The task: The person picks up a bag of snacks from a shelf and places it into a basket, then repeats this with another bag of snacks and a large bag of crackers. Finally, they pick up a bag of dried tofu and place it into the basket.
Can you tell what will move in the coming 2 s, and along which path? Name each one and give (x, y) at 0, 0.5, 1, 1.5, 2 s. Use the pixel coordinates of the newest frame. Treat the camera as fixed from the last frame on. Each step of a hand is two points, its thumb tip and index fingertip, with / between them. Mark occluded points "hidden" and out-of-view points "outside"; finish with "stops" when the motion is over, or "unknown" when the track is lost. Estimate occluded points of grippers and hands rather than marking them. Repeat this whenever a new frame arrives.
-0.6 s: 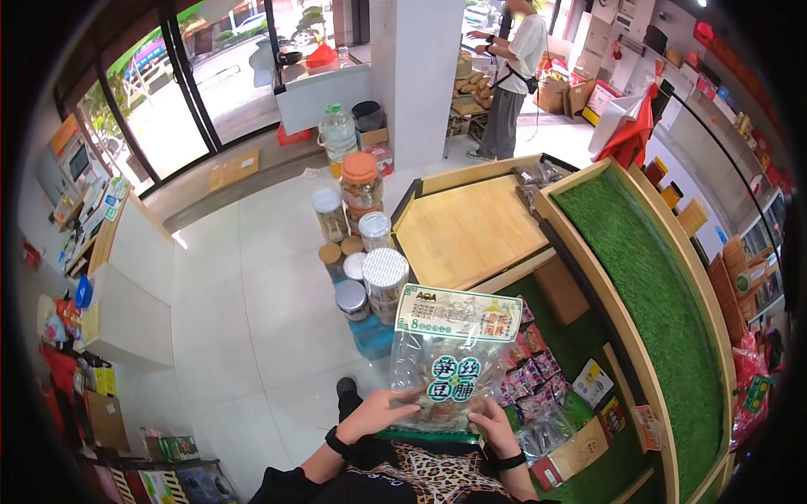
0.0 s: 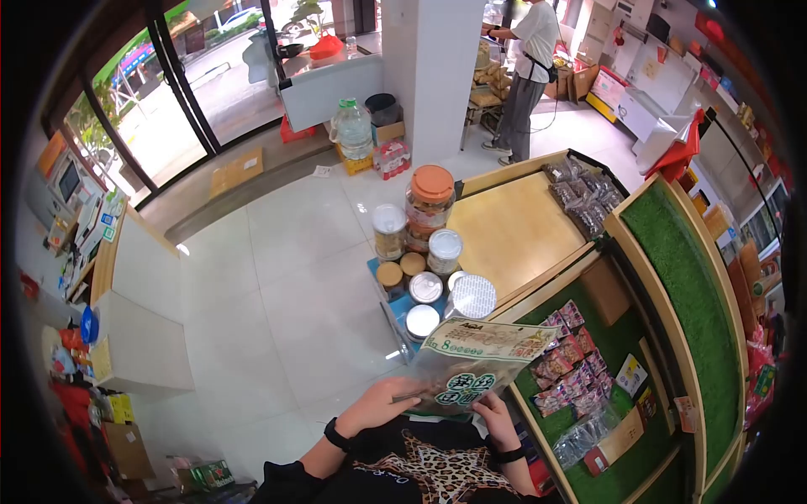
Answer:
clear bag of dried tofu with green label: (477, 369) (456, 374) (423, 331) (512, 389) (449, 321)
left hand: (418, 402)/(428, 386) (394, 387)/(407, 378) (378, 365)/(391, 358) (451, 421)/(474, 409) (402, 331)/(411, 313)
right hand: (473, 404)/(471, 397) (459, 397)/(456, 391) (454, 414)/(454, 400) (504, 437)/(505, 412) (506, 377)/(508, 357)

